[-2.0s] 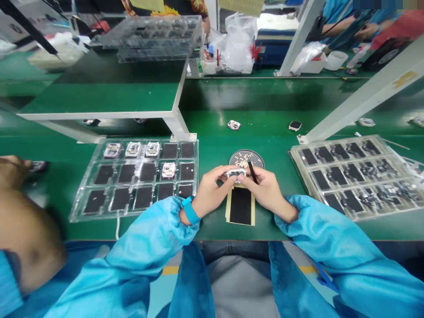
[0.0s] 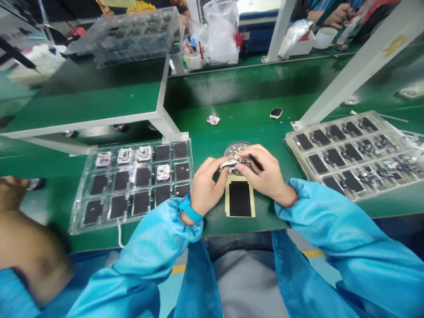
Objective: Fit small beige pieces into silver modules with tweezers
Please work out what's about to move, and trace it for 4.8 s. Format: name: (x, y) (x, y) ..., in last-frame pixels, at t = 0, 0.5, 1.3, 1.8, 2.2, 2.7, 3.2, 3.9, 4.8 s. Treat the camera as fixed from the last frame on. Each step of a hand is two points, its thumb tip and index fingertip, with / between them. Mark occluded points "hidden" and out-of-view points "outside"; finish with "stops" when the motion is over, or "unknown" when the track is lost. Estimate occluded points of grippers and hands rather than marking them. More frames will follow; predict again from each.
black tweezers: (255, 163) (246, 169) (253, 158) (254, 161) (254, 161) (255, 159) (259, 153) (247, 166) (248, 172)
silver watch module: (230, 164) (228, 167) (219, 112) stops
purple-edged watch module: (213, 120) (213, 120) (213, 120) (213, 120) (213, 120) (213, 120) (204, 120) (209, 173) (215, 181)
left hand: (229, 168)/(233, 159) (228, 171)/(233, 160) (220, 122)/(213, 118) unknown
right hand: (235, 169)/(237, 157) (236, 170)/(233, 169) (244, 161)/(245, 160) (245, 164)/(245, 162) (245, 163)/(244, 161) (247, 161)/(244, 159) (251, 157)/(249, 161) (236, 174)/(236, 171) (235, 178)/(233, 177)

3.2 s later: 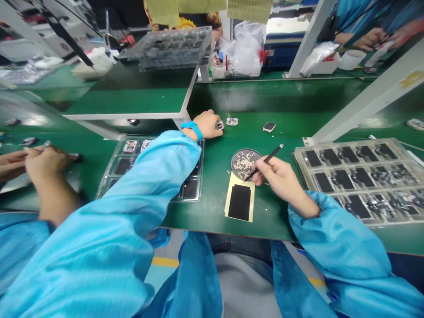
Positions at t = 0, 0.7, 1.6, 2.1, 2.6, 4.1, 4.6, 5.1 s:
black tweezers: (264, 162) (252, 172) (252, 178) (252, 178) (252, 177) (257, 178) (257, 172) (260, 180)
purple-edged watch module: (219, 125) (218, 171) (222, 181) (221, 181) (222, 181) (226, 176) (228, 178) (228, 168)
left hand: (220, 133)/(219, 127) (233, 175)/(238, 173) (228, 180)/(233, 177) (229, 180)/(233, 177) (227, 181)/(234, 178) (233, 171)/(241, 169) (235, 173)/(242, 169) (234, 167)/(237, 160)
right hand: (256, 164)/(254, 168) (241, 178)/(241, 175) (239, 181)/(237, 180) (240, 181)/(236, 180) (240, 183)/(238, 179) (240, 181)/(240, 176) (243, 175)/(244, 173) (241, 178)/(242, 175)

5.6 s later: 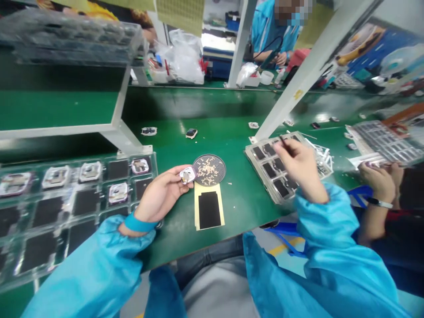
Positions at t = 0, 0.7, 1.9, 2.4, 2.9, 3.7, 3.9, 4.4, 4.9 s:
black tweezers: (286, 146) (312, 151) (211, 175) (214, 173) (215, 171) (217, 170) (217, 170) (218, 168) (220, 176)
purple-edged watch module: (187, 175) (197, 186) (194, 182) (195, 182) (195, 181) stops
left hand: (184, 177)/(192, 168) (204, 184)/(203, 179) (195, 178)/(202, 170) (203, 186)/(204, 169) (205, 186)/(204, 169) (204, 185)/(206, 170) (203, 183)/(205, 171) (203, 182)/(206, 174) (199, 182)/(204, 170)
right hand: (276, 147)/(275, 148) (302, 157)/(307, 155) (201, 184)/(209, 189) (202, 180)/(213, 188) (201, 183)/(210, 175) (200, 180)/(204, 175) (201, 179)/(204, 177) (201, 178)/(208, 177) (208, 178)/(207, 176)

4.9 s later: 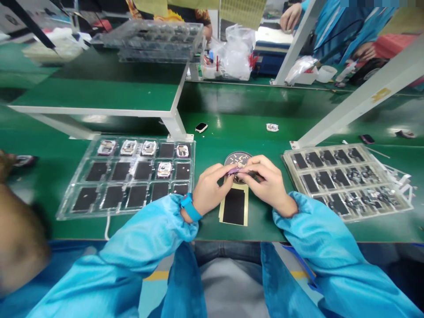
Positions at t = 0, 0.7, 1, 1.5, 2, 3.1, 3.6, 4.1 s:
black tweezers: (255, 175) (253, 175) (248, 178) (254, 165) (272, 169) (246, 175) (255, 175) (254, 178)
purple-edged watch module: (234, 171) (232, 174) (229, 174) (227, 143) (189, 124) stops
silver watch module with black screen: (201, 127) (201, 127) (201, 127) (201, 127) hidden (212, 174) (217, 177) (215, 178)
left hand: (231, 176)/(239, 166) (230, 178)/(237, 168) (230, 178)/(236, 169) (225, 144)/(226, 139) (205, 130)/(201, 129) (221, 180)/(221, 168) (225, 175)/(222, 172) (225, 176)/(221, 171)
right hand: (242, 175)/(241, 172) (238, 177)/(240, 173) (239, 176)/(236, 174) (245, 167)/(244, 167) (265, 160)/(256, 172) (236, 181)/(237, 180) (243, 180)/(244, 179) (242, 180)/(242, 178)

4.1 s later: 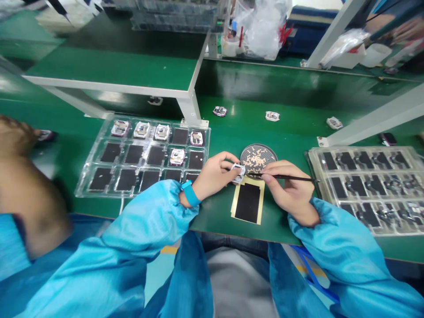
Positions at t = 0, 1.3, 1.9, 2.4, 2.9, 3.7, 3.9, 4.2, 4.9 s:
black tweezers: (280, 177) (278, 176) (284, 173) (352, 169) (416, 212) (263, 169) (272, 165) (285, 165) (269, 166)
silver watch module with black screen: (238, 173) (238, 170) (242, 173) (258, 172) (262, 186) (251, 196) (244, 189) (243, 175) (244, 170)
left hand: (242, 170)/(238, 164) (241, 174)/(240, 163) (247, 174)/(243, 163) (249, 176)/(245, 160) (252, 182)/(246, 172) (251, 181)/(245, 184) (250, 174)/(242, 181) (240, 160)/(244, 164) (241, 164)/(245, 159)
right hand: (264, 177)/(266, 175) (258, 178)/(259, 175) (268, 177)/(269, 173) (341, 158)/(326, 167) (391, 216)/(395, 213) (249, 172)/(244, 161) (251, 166)/(250, 167) (255, 171)/(258, 169) (247, 173)/(251, 181)

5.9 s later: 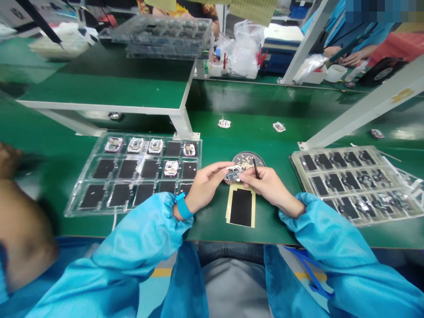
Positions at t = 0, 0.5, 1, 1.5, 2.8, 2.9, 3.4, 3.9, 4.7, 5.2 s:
left hand: (230, 169)/(235, 164) (231, 169)/(235, 165) (230, 169)/(235, 166) (230, 170)/(235, 166) (228, 170)/(235, 164) (228, 170)/(235, 164) (229, 172)/(235, 164) (236, 179)/(236, 165) (238, 180)/(238, 168) (237, 180)/(240, 172)
right hand: (239, 176)/(241, 181) (239, 177)/(240, 180) (238, 178)/(242, 183) (241, 177)/(244, 180) (240, 175)/(242, 180) (241, 174)/(243, 180) (241, 172)/(245, 179) (240, 172)/(247, 177) (235, 177)/(239, 172) (232, 177)/(240, 175)

